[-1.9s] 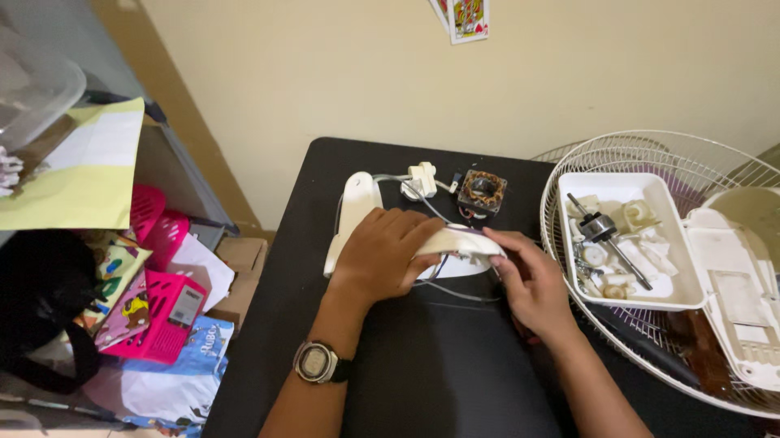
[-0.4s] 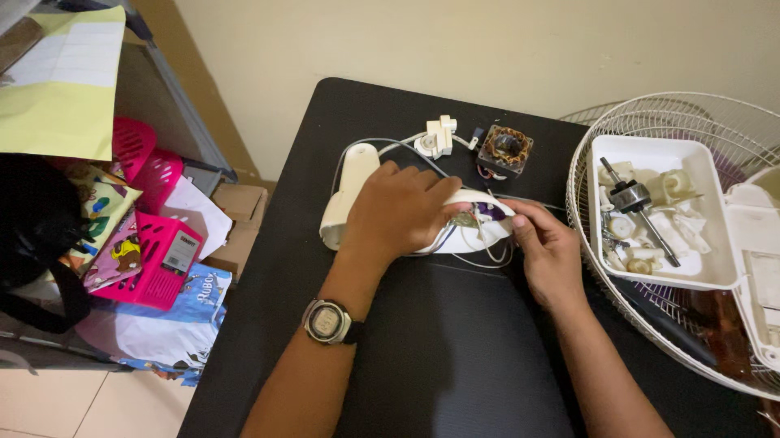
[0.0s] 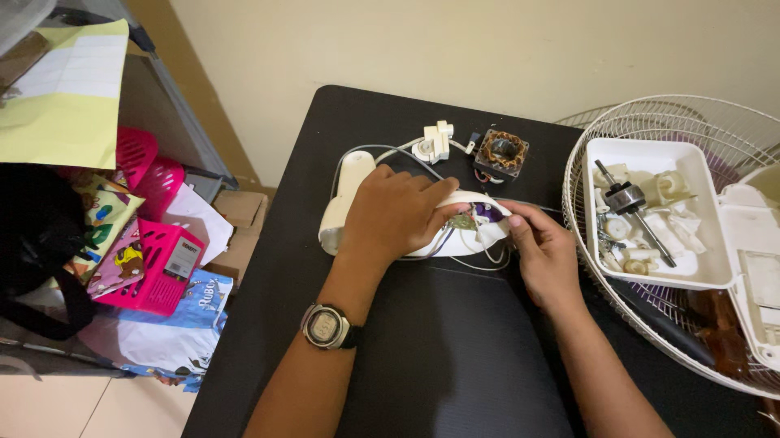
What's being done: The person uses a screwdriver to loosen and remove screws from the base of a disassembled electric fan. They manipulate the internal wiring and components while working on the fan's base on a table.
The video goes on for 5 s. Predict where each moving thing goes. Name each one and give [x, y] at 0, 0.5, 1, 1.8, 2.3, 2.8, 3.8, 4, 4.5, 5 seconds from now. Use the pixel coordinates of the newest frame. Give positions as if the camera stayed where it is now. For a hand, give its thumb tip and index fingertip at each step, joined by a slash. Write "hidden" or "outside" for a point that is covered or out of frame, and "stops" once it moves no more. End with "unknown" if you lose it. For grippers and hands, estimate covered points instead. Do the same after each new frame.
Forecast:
white plastic fan base with wiring: [412, 213] [419, 210] [420, 212] [422, 218] [422, 215] stops
left hand: [463, 209]/[450, 185] [453, 206]/[432, 187] [463, 210]/[439, 186] [469, 216]/[445, 193] [469, 218]/[447, 195] [466, 223]/[446, 197] stops
right hand: [511, 218]/[499, 207] [500, 230]/[496, 215] [490, 232]/[493, 213] [492, 233]/[493, 221] [491, 235]/[493, 221] [488, 237]/[494, 225] [489, 239]/[492, 225] [490, 238]/[494, 228] [496, 236]/[497, 218] [494, 239]/[497, 219]

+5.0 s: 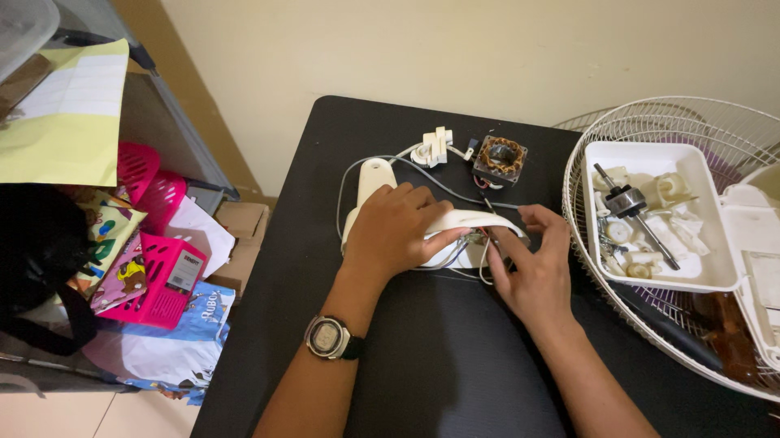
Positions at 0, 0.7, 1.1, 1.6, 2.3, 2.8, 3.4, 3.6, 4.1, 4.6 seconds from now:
white plastic fan base with wiring: [425, 225] [426, 226] [424, 225] [427, 225] [444, 199] [448, 187] [452, 186] [448, 186] [445, 184] [447, 199]
left hand: [465, 234]/[444, 209] [465, 235]/[445, 210] [465, 234]/[445, 210] [456, 234]/[445, 208] [454, 211]/[456, 188] [457, 231]/[449, 226] [454, 226]/[461, 223] [459, 232]/[466, 222] [457, 232]/[464, 225] [460, 243]/[461, 236]
right hand: [492, 247]/[494, 227] [486, 248]/[478, 232] [487, 252]/[478, 233] [493, 243]/[489, 224] [499, 235]/[504, 202] [518, 237]/[510, 204] [484, 251]/[502, 218] [480, 259]/[499, 221] [487, 252]/[500, 217] [486, 253]/[499, 219]

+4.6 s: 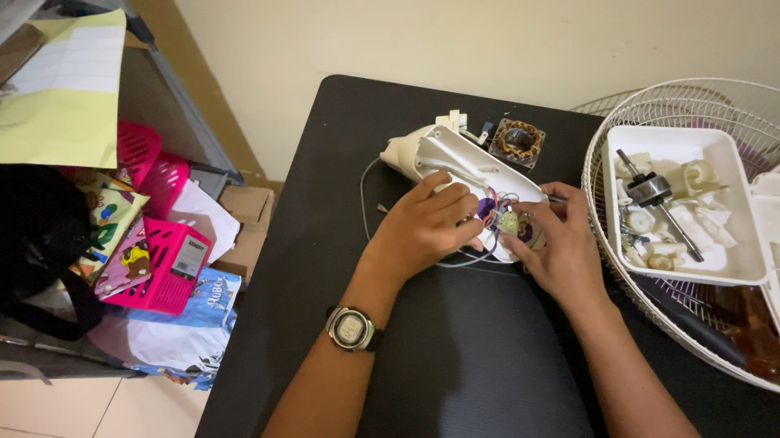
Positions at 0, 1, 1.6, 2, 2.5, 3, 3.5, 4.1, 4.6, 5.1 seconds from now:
white plastic fan base with wiring: [463, 185] [464, 196] [450, 179] [443, 174] [437, 176] [424, 182] [430, 181] stops
screwdriver with red and black handle: hidden hidden hidden [568, 250] [557, 241] [523, 261] [525, 262] [517, 259] stops
left hand: [478, 232]/[479, 224] [473, 245]/[456, 235] [461, 225]/[444, 210] [454, 218]/[437, 208] [450, 220]/[437, 213] [447, 218]/[446, 217] [457, 203]/[477, 184] [428, 186]/[458, 149] stops
right hand: [502, 241]/[517, 206] [502, 237]/[520, 208] [546, 227]/[544, 198] [548, 234]/[547, 225] [538, 212]/[544, 196] [511, 251]/[499, 219] [512, 252]/[499, 220] [505, 248]/[494, 223] [507, 238]/[491, 224] [506, 236]/[489, 234]

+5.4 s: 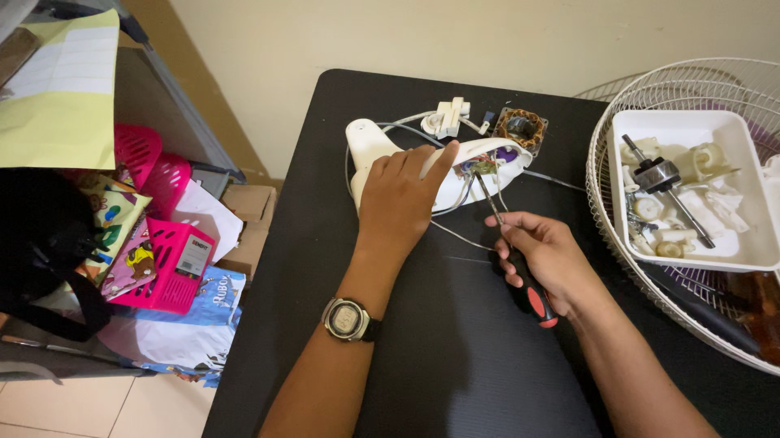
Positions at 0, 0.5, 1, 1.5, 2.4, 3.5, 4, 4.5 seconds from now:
white plastic fan base with wiring: [425, 170] [425, 170] [427, 171] [426, 170] [428, 173] [428, 186] stops
screwdriver with red and black handle: [514, 249] [515, 250] [509, 254] [518, 244] [501, 253] [531, 239] [537, 234] [534, 230]
left hand: [423, 181]/[453, 140] [423, 182]/[453, 141] [427, 184]/[455, 142] [428, 184]/[454, 141] [432, 185]/[458, 144] [447, 197]/[462, 153] [450, 191]/[457, 148] [453, 192]/[458, 145]
right hand: [504, 229]/[486, 226] [503, 230]/[487, 227] [496, 230]/[486, 230] [504, 228]/[508, 223] [486, 219]/[489, 229] [502, 203]/[513, 207] [510, 202]/[514, 200] [505, 202]/[514, 199]

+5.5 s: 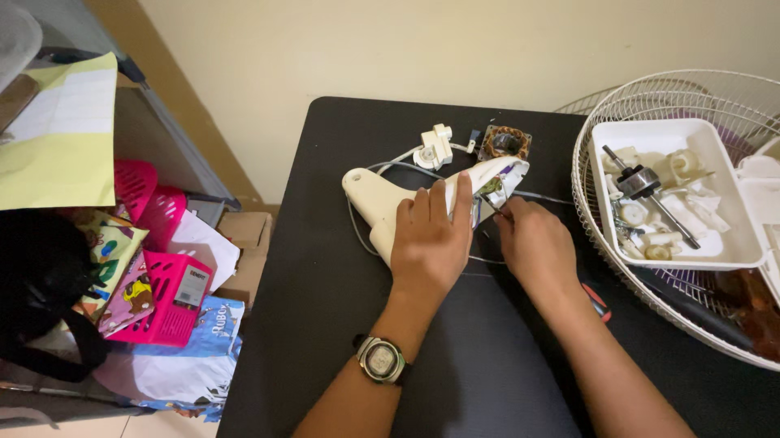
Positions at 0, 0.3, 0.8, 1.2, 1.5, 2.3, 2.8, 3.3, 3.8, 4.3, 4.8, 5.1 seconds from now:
right hand: [500, 219]/[508, 217] [503, 218]/[510, 216] [495, 222]/[506, 218] [499, 219]/[505, 218] [494, 222]/[505, 212] [499, 220]/[502, 214] [503, 220]/[504, 216] [520, 211]/[518, 209] [524, 207]/[524, 205] [519, 210]/[518, 208] stops

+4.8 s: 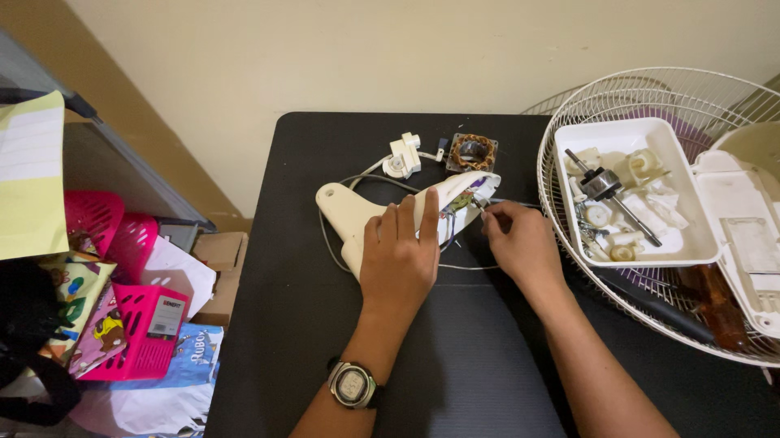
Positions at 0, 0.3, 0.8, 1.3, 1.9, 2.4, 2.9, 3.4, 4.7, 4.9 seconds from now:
screwdriver with red and black handle: hidden hidden hidden [507, 296] [507, 296] [521, 284] [532, 284] stops
right hand: [487, 216]/[485, 215] [486, 216]/[486, 215] [478, 219]/[488, 217] [479, 216]/[482, 214] [481, 214]/[488, 202] [504, 276]/[519, 266] [512, 273]/[522, 265] stops

